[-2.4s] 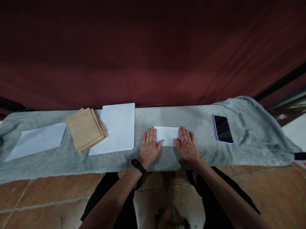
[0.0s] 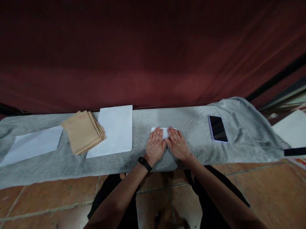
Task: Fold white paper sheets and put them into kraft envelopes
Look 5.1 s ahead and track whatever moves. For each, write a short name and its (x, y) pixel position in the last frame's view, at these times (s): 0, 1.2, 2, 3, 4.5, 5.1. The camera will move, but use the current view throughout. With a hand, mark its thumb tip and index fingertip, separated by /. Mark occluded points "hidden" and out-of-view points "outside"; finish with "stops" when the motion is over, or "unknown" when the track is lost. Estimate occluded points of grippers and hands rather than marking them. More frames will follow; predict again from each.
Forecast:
left hand: (164, 141)/(163, 130) (160, 140)/(157, 130) (156, 141)/(153, 131) (158, 146)/(163, 141) (163, 143)/(164, 133) (163, 144)/(157, 133)
right hand: (167, 141)/(168, 131) (163, 147)/(163, 135) (171, 142)/(172, 131) (172, 145)/(174, 132) (170, 137)/(169, 129) (170, 142)/(172, 131)

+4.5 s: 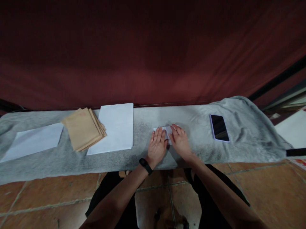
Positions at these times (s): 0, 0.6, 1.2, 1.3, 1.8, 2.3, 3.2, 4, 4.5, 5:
left hand: (164, 141)/(165, 131) (163, 142)/(158, 131) (164, 144)/(164, 133) (168, 145)/(168, 134) (166, 140)/(164, 129) (163, 141)/(164, 129) (160, 140)/(157, 130) (172, 153)/(172, 140) (166, 149)/(165, 137) (160, 142)/(158, 133)
right hand: (171, 135)/(170, 127) (171, 140)/(173, 129) (174, 139)/(176, 129) (174, 139)/(176, 129) (174, 139)/(176, 129) (162, 140)/(163, 130) (171, 138)/(175, 127) (174, 138)/(177, 128) (168, 145)/(169, 133) (172, 143)/(176, 132)

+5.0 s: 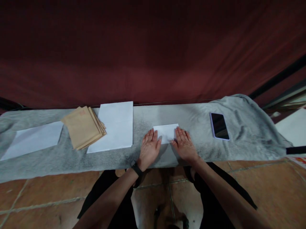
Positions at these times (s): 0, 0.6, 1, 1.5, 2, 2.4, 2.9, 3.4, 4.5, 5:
folded white paper: (166, 134) (166, 134) (171, 126) (166, 133) (165, 134) (165, 132) (166, 132) (164, 135) stops
left hand: (160, 140)/(157, 132) (157, 133)/(154, 127) (160, 129)/(160, 124) (157, 135)/(155, 122) (159, 137)/(161, 127) (168, 141)/(169, 130) (165, 138)/(163, 127) (158, 136)/(153, 126) (163, 145)/(161, 133) (161, 147)/(156, 134)
right hand: (172, 141)/(175, 130) (163, 146)/(171, 131) (174, 131)/(168, 128) (177, 133)/(177, 129) (177, 138)/(175, 132) (169, 136)/(168, 130) (168, 137)/(170, 127) (170, 137)/(175, 126) (167, 143)/(169, 132) (170, 143)/(173, 131)

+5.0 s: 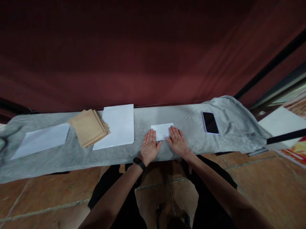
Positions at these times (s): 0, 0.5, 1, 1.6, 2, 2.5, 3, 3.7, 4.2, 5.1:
left hand: (160, 142)/(155, 132) (159, 141)/(155, 132) (166, 136)/(164, 128) (161, 134)/(160, 125) (157, 134)/(153, 126) (165, 141)/(164, 131) (163, 138)/(160, 129) (161, 134)/(157, 127) (163, 135)/(162, 126) (157, 128)/(157, 129)
right hand: (167, 138)/(170, 129) (170, 143)/(169, 135) (170, 132)/(166, 127) (163, 134)/(163, 126) (168, 134)/(171, 125) (169, 139)/(169, 130) (171, 138)/(170, 130) (170, 137)/(171, 128) (167, 136)/(165, 128) (161, 143)/(163, 129)

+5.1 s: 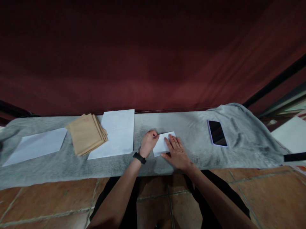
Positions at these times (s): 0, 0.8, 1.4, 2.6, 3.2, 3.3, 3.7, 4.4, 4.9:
folded white paper: (164, 143) (166, 139) (166, 140) (164, 138) (165, 142) (165, 142) (165, 141) (171, 135) (171, 135)
left hand: (158, 136)/(158, 138) (159, 140)/(155, 127) (155, 139)/(159, 131) (165, 148)/(164, 137) (167, 149)/(163, 137) (167, 149)/(163, 137) (166, 149)/(164, 138) (127, 134)/(117, 126) (92, 140)/(75, 143)
right hand: (162, 154)/(166, 139) (175, 139)/(174, 137) (176, 143)/(173, 137) (167, 147)/(168, 137) (173, 145)/(175, 136) (174, 146)/(176, 136) (169, 148)/(169, 138) (170, 147)/(172, 137) (170, 148)/(173, 138)

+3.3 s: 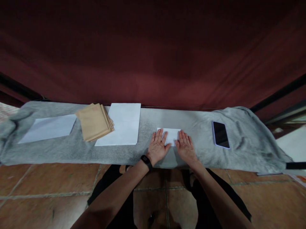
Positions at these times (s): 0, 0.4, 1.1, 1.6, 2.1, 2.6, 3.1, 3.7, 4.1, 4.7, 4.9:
folded white paper: (170, 137) (169, 135) (176, 131) stops
kraft envelope: (92, 122) (92, 122) (92, 122) (88, 119) (100, 122) (152, 131) (155, 135) (160, 137) (161, 136) (162, 141) (163, 143)
left hand: (170, 145)/(167, 133) (168, 144)/(167, 133) (133, 125)/(124, 118) (100, 128)/(84, 129) (116, 129)/(110, 135) (167, 143)/(162, 143) (176, 151)/(175, 157) (163, 148)/(166, 127) (163, 146)/(167, 127) (167, 155)/(174, 135) (167, 155)/(173, 135)
right hand: (177, 142)/(179, 133) (172, 144)/(172, 134) (173, 143)/(175, 134) (172, 143)/(176, 134) (171, 141)/(173, 134) (169, 135)/(166, 134) (170, 137)/(167, 136) (173, 140)/(172, 137) (187, 131)/(184, 130) (174, 143)/(170, 140) (177, 143)/(173, 142)

